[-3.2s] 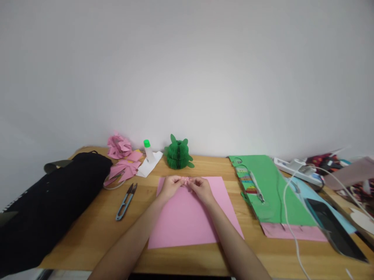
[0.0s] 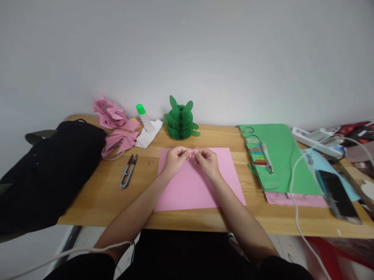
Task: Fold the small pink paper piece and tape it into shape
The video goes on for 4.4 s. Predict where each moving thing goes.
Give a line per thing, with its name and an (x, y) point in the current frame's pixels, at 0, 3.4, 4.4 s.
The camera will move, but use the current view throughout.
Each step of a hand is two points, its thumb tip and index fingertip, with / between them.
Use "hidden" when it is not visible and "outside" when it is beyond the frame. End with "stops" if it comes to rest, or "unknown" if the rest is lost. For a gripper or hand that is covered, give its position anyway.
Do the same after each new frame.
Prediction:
small folded pink paper bow: (192, 153) hidden (190, 86)
green honeycomb paper rabbit: (180, 121) (192, 101) (179, 74)
right hand: (192, 150)/(190, 151) (214, 67)/(212, 68) (195, 79)/(194, 85)

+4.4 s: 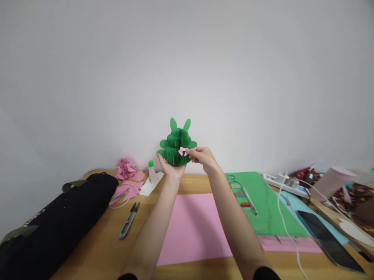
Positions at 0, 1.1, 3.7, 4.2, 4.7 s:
small folded pink paper bow: (183, 151) (184, 157) (173, 164) (173, 164) (176, 164)
left hand: (156, 152)/(172, 142) (158, 153)/(173, 144) (164, 144)/(168, 141) unknown
right hand: (186, 148)/(185, 150) (185, 150)/(184, 151) (172, 166)/(175, 166) (171, 166)/(175, 166) (176, 161)/(175, 166)

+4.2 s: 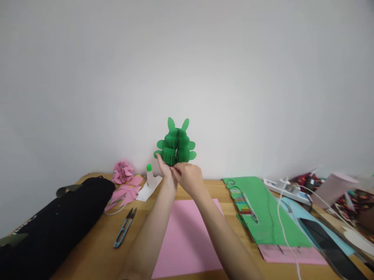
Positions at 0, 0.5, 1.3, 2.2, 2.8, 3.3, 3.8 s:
small folded pink paper bow: (172, 169) (176, 169) (192, 169) (198, 181) (201, 178) (194, 170) (193, 170)
green honeycomb paper rabbit: (175, 146) (175, 146) (174, 160) (187, 175) (186, 179) stops
right hand: (171, 170)/(174, 170) (175, 165)/(174, 170) (193, 167)/(191, 167) (200, 178)/(197, 177) (203, 174)/(201, 172) (194, 164)/(191, 163) (193, 166)/(190, 164)

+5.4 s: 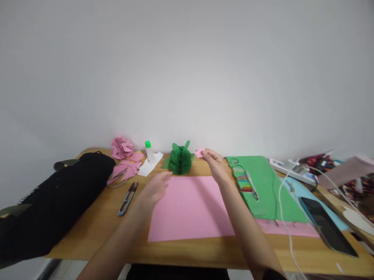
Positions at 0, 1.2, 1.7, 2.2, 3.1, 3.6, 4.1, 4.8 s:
small folded pink paper bow: (199, 153) (201, 164) (202, 165) (200, 166) (199, 168) (200, 169) (200, 168) (199, 162)
left hand: (174, 160)/(177, 158) (193, 165)/(197, 168) (194, 170)/(201, 168) (200, 175)/(194, 153) (195, 171)/(198, 159) (195, 172)/(198, 162) (196, 170)/(196, 172) (197, 161)/(197, 162)
right hand: (201, 147)/(198, 149) (210, 167)/(208, 163) (211, 171)/(207, 170) unknown

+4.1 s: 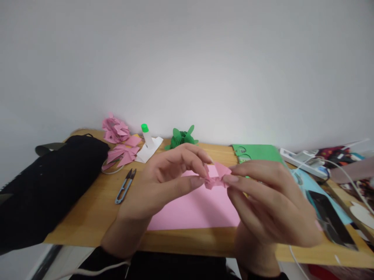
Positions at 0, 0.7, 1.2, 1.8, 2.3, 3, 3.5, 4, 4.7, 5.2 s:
small folded pink paper bow: (215, 175) (213, 163) (212, 165) (222, 182) (222, 182) (217, 159) (215, 161) (214, 161) (213, 161) (210, 168)
left hand: (209, 178)/(209, 182) (211, 163)/(209, 163) (211, 163)/(209, 167) (219, 187)/(217, 183) (217, 188)/(221, 182) (214, 165)/(211, 171) (214, 163)/(206, 176) (216, 164)/(206, 178) (206, 161)/(202, 174) (216, 170)/(209, 186)

